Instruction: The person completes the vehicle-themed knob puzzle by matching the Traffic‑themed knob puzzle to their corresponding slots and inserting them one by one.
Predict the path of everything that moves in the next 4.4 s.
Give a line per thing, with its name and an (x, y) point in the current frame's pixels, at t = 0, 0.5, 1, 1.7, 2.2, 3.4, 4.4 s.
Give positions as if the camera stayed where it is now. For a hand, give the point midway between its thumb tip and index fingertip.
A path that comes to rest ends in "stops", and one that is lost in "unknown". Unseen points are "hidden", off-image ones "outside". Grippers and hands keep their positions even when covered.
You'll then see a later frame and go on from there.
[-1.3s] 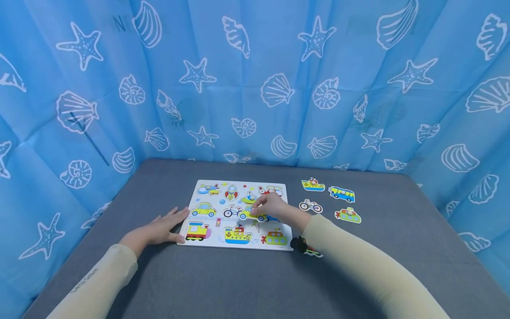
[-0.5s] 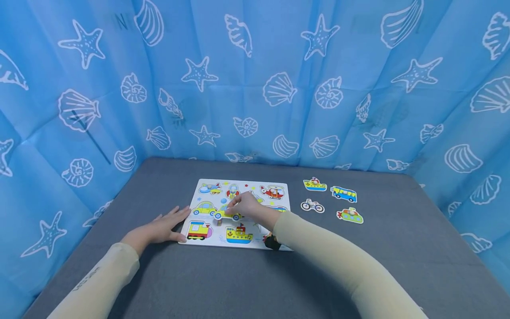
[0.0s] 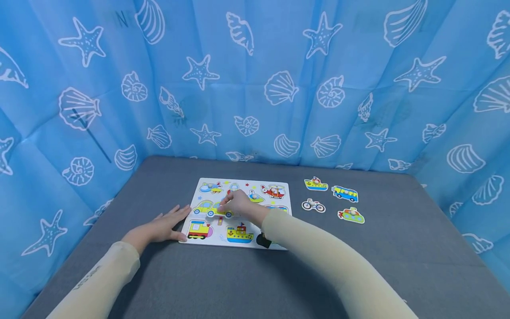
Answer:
yellow car puzzle piece: (218, 210) (208, 209) stops
right hand: (223, 208) (213, 207) (210, 207) (227, 195) (263, 194) (320, 207) (321, 202)

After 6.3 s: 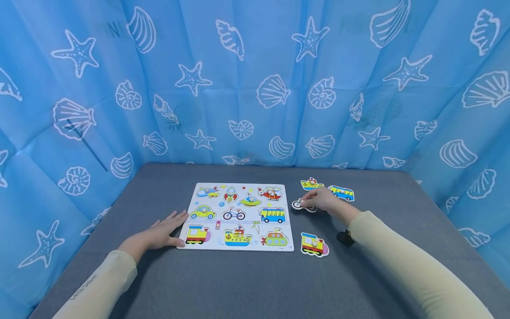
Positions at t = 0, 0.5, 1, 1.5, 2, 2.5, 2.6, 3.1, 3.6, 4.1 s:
bicycle puzzle piece: (304, 205) (289, 203) (274, 203) (262, 204) (253, 207) (242, 210) (240, 210) (234, 213) stops
right hand: (306, 204) (291, 202) (276, 202) (265, 203) (254, 205) (245, 208) (243, 209) (236, 213) (235, 213) (237, 209)

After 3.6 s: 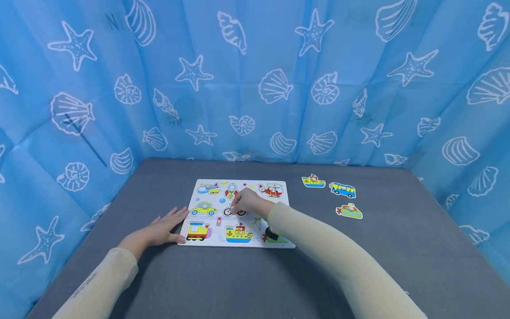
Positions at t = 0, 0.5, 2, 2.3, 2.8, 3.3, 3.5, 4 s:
right hand: (236, 210) (239, 206) (318, 205) (328, 201) (341, 203) (346, 205) stops

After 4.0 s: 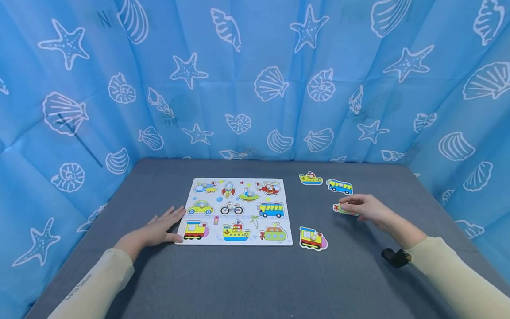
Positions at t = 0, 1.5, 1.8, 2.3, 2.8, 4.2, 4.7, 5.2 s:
blue bus puzzle piece: (339, 187) hidden (340, 188) (340, 190) (332, 195) (289, 201) (277, 208) (274, 210)

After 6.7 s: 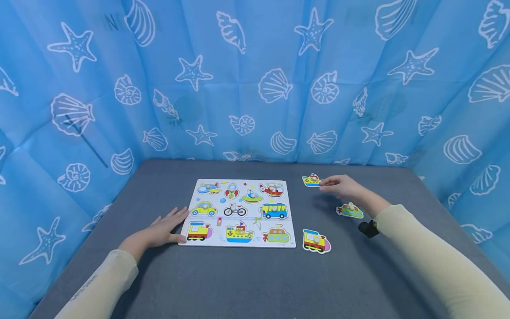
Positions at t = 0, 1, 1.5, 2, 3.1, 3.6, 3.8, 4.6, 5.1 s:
yellow and red train puzzle piece: (316, 241) (316, 241) (316, 241) (317, 240) (305, 228) (283, 228) (273, 229) (251, 228) (233, 231)
right hand: (324, 187) (325, 218) (321, 241) (320, 243) (307, 229) (287, 228) (278, 228) (253, 228) (236, 230)

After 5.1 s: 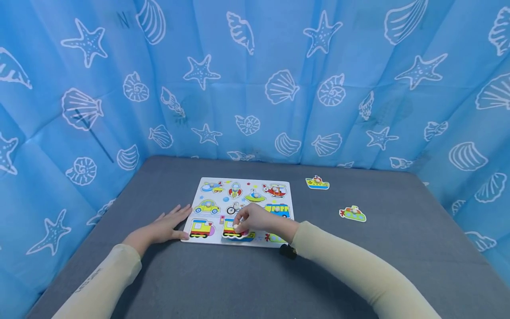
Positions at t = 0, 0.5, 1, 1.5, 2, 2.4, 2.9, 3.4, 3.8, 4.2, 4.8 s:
yellow and red train puzzle piece: (236, 229) (221, 231) (208, 229) (202, 227) stops
right hand: (238, 229) (224, 231) (212, 232) (205, 230) (205, 229) (224, 216) (265, 209) (297, 192) (315, 181) (322, 179) (324, 179)

